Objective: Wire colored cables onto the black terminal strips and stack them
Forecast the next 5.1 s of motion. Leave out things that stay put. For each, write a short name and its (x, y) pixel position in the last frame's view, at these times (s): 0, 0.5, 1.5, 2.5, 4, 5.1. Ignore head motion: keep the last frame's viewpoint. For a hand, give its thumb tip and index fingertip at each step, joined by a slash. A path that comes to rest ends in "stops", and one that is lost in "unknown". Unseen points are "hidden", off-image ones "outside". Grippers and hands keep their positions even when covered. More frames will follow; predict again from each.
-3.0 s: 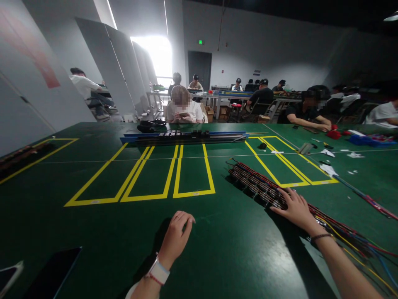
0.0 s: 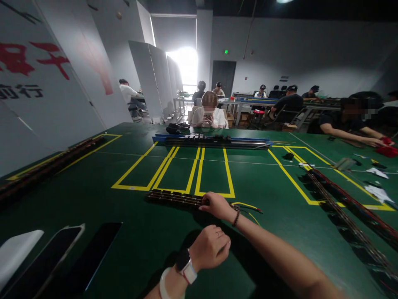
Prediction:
short black terminal strip with yellow and green wires: (183, 200) (163, 203) (159, 203) stops
left hand: (227, 244)/(228, 249) (225, 237)/(225, 244) (214, 213)/(218, 218) (218, 217)/(218, 224) (214, 216)/(215, 225) (208, 210)/(213, 215)
right hand: (200, 209)/(203, 204) (188, 206)/(185, 197) (210, 213)/(210, 217) (213, 202)/(214, 201) (208, 215)/(207, 202) (209, 218)/(209, 217)

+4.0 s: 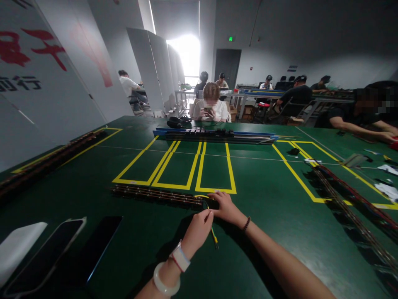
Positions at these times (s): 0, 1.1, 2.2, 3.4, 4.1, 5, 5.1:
left hand: (215, 213)/(215, 221) (208, 206)/(214, 212) (211, 209)/(215, 215) (212, 213)/(209, 221) (215, 213)/(214, 216) (212, 208)/(212, 214) (212, 208)/(212, 214)
right hand: (208, 211)/(208, 198) (210, 214)/(210, 213) (215, 199)/(211, 198) (214, 199)/(213, 197) (213, 209)/(211, 207) (210, 220)/(214, 217) (211, 218)/(216, 218)

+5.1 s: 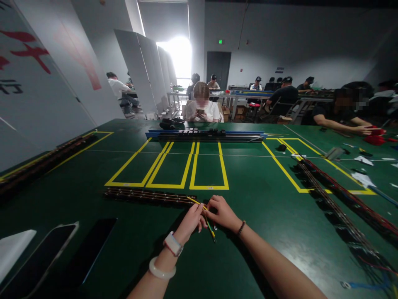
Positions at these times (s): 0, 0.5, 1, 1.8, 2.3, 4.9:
short black terminal strip with yellow and green wires: (150, 197) (151, 196) (152, 194) (152, 195) (169, 181) (197, 161)
black terminal strip with blue, yellow and red wires: (326, 200) (326, 200) (326, 200) (326, 200) (326, 200) (264, 179)
left hand: (205, 203)/(206, 209) (205, 206)/(208, 212) (202, 205)/(203, 215) (214, 215)/(212, 225) (213, 213)/(211, 224) (115, 253)/(113, 247)
right hand: (204, 212)/(209, 212) (212, 194)/(214, 196) (214, 193)/(213, 192) (192, 206)/(193, 193) (201, 182)/(204, 176) (285, 200)/(291, 195)

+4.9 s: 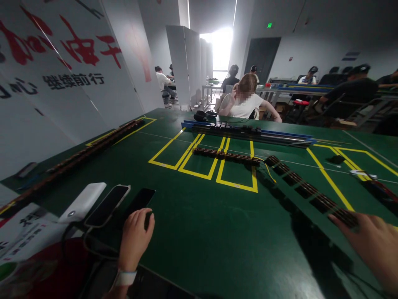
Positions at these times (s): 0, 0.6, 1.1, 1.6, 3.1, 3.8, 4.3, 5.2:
black terminal strip with blue, yellow and red wires: (308, 191) (224, 176) (204, 182) (195, 181) (203, 186) stops
left hand: (154, 217)/(153, 212) (155, 215)/(150, 202) (157, 217)/(157, 210) (181, 229)/(187, 222) (296, 263)/(296, 261) outside/(284, 296) (295, 259)/(305, 278) (280, 283)/(272, 282)
right hand: (336, 223)/(346, 221) (237, 188)/(242, 183) (216, 188)/(221, 184) (219, 190)/(220, 179) (245, 206)/(247, 205) stops

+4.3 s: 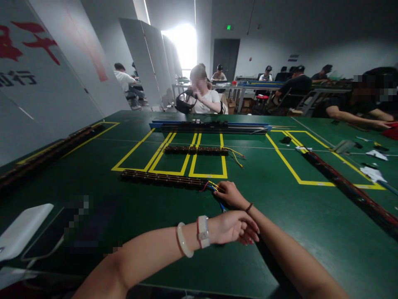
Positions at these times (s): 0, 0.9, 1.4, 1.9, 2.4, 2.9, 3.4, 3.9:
left hand: (251, 224)/(260, 237) (241, 248)/(236, 249) (239, 236)/(233, 234) (229, 220)/(225, 219) (227, 219)/(224, 217) (225, 217)/(223, 215) stops

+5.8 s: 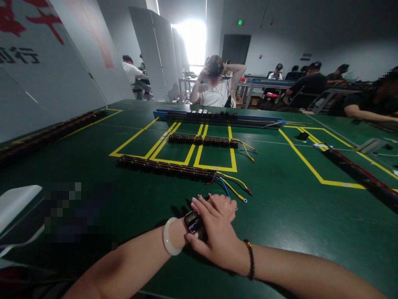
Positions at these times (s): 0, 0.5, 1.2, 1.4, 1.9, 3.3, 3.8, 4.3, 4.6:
right hand: (190, 239)/(190, 203) (215, 195)/(213, 174) (224, 186)/(228, 185) (222, 185)/(228, 186) (218, 182)/(224, 185) (221, 177)/(221, 180) (223, 176)/(224, 182) (224, 170)/(229, 174) (225, 169)/(228, 167)

